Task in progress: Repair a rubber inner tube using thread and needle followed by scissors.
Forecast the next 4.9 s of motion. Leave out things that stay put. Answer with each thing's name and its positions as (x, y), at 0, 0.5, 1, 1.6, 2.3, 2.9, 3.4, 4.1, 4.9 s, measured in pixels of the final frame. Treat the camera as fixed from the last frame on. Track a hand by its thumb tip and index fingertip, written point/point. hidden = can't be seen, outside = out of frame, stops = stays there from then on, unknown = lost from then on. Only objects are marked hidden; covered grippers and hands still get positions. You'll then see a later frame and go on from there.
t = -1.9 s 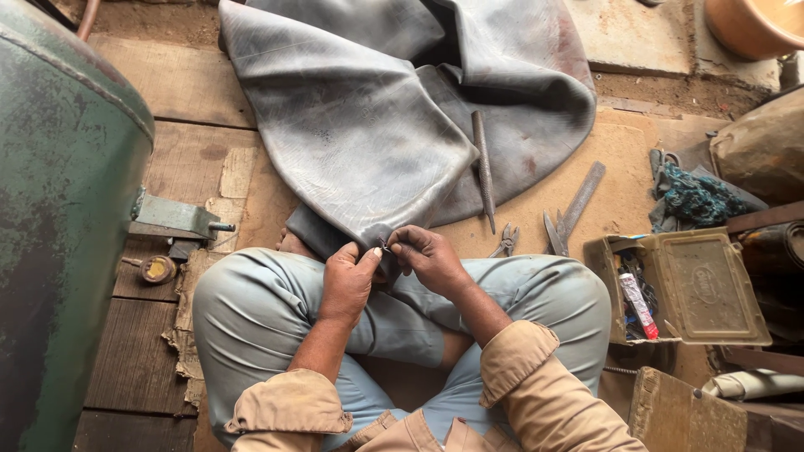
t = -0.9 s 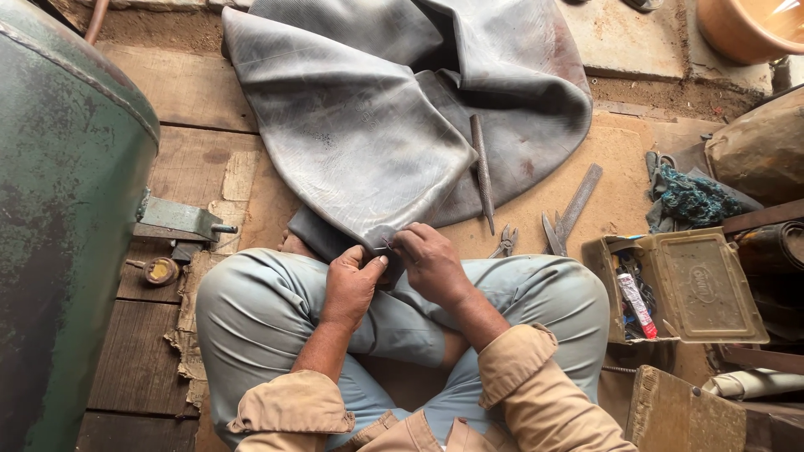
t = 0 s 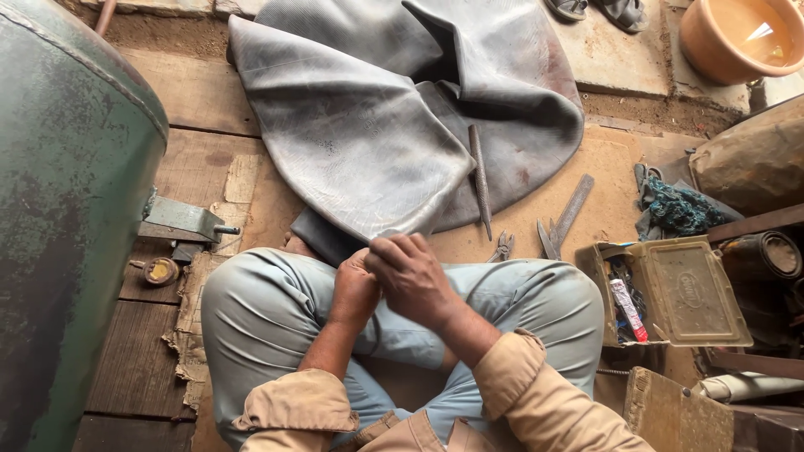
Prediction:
needle with pink thread: (393, 251) (396, 251) (376, 318) (393, 253) (395, 252) (395, 253) (398, 249) (394, 254) (398, 255)
right hand: (380, 271)/(370, 259) (394, 300)/(390, 287) (330, 434)/(327, 418) (419, 258)/(414, 242) (411, 252)/(408, 247) (417, 240)/(416, 240) (421, 249)/(419, 248) (405, 264)/(409, 252) (418, 249)/(416, 241)

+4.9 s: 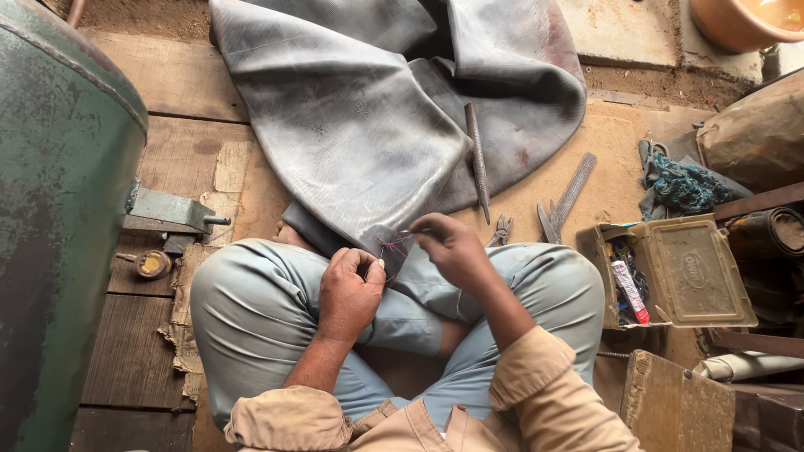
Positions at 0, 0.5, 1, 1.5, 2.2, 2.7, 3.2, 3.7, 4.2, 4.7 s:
needle with pink thread: (393, 246) (387, 246) (386, 249) (394, 243) (394, 248) (392, 258) (390, 261) (389, 264) (387, 267) (388, 273)
left hand: (379, 262)/(373, 269) (380, 262)/(373, 268) (381, 262)/(373, 269) (379, 260)/(372, 266) (375, 252)/(377, 258) (365, 264)/(367, 272) (362, 271)/(363, 280) (360, 284)/(361, 294) (360, 298)/(360, 310) (364, 315)/(364, 326)
right hand: (414, 239)/(413, 230) (401, 238)/(399, 232) (398, 246)/(395, 241) (420, 235)/(414, 233) (422, 235)/(415, 234) (422, 237)/(415, 237) (419, 239)/(413, 239) stops

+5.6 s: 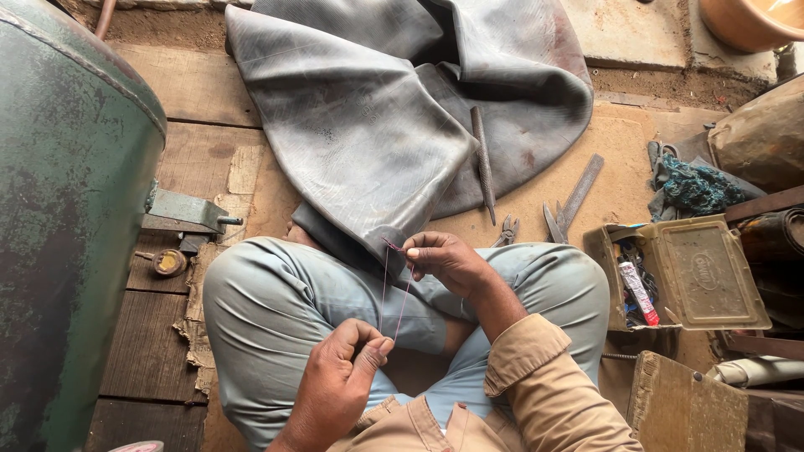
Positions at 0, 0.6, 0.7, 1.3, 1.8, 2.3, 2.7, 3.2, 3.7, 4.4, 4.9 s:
needle with pink thread: (394, 282) (397, 282) (395, 283) (384, 274) (390, 257) (389, 259) (391, 259) (386, 264) (402, 275) (387, 255) (400, 254)
left hand: (387, 340)/(379, 352) (386, 353)/(377, 353) (388, 353)/(381, 352) (384, 353)/(375, 352) (377, 341)/(367, 345) (380, 318)/(371, 322) (392, 334)/(381, 336) (385, 348)/(374, 350) (398, 301)/(390, 276) (360, 260)/(367, 259) (379, 252)/(387, 254)
right hand: (412, 250)/(406, 250) (423, 241)/(419, 239) (414, 239)/(410, 233) (408, 248)/(403, 244) (440, 238)/(431, 237) (461, 231)/(453, 229) (463, 233)/(453, 233) (472, 245)/(465, 243) (417, 291)/(412, 287) (396, 258)/(405, 252) (415, 256)/(416, 257)

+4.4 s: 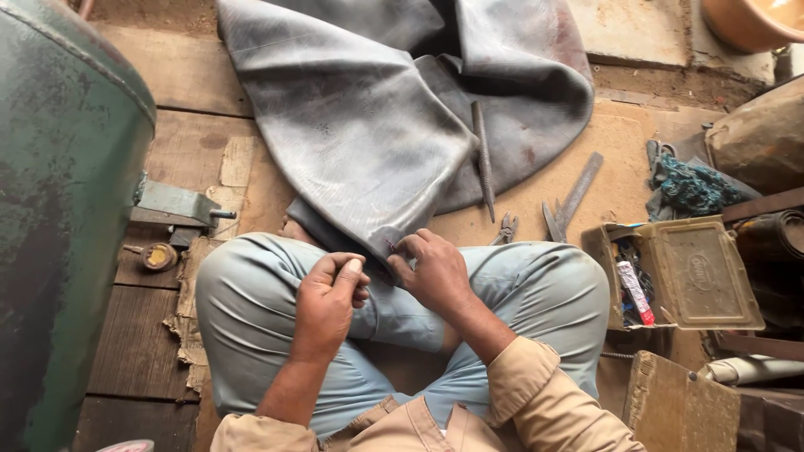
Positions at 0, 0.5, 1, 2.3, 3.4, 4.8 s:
grey rubber inner tube: (402, 99) (396, 101) (405, 99) (420, 112) (394, 141) (391, 105)
needle with pink thread: (383, 257) (396, 255) (399, 260) (380, 258) hidden (347, 246)
left hand: (355, 262)/(362, 261) (375, 254)/(383, 255) (389, 264)/(401, 264) (345, 229)/(358, 229) (365, 154)/(373, 157) (308, 189)/(321, 188)
right hand: (392, 260)/(401, 254) (411, 257)/(411, 258) (412, 270)/(412, 273) (568, 275)/(569, 260) (443, 282)/(457, 277) (565, 267)/(579, 261)

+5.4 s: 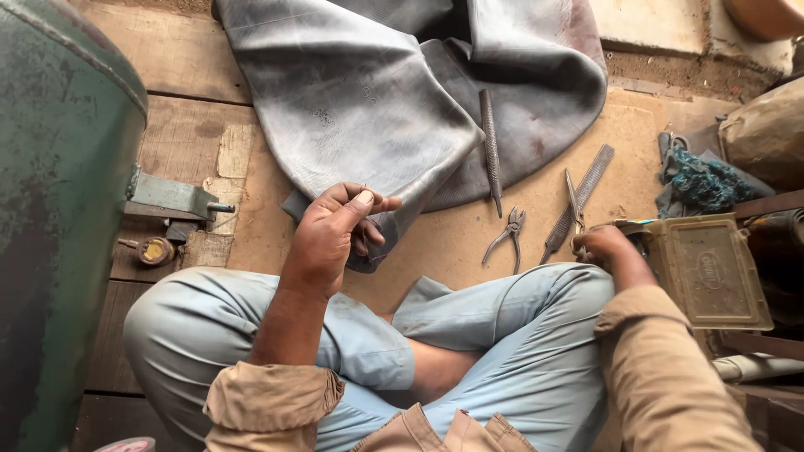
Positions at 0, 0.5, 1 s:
grey rubber inner tube: (406, 100) (394, 109) (390, 108)
metal scissors: (577, 216) (540, 225) (461, 242)
right hand: (570, 245)/(580, 252) (528, 249)/(561, 232) (470, 273)/(499, 261)

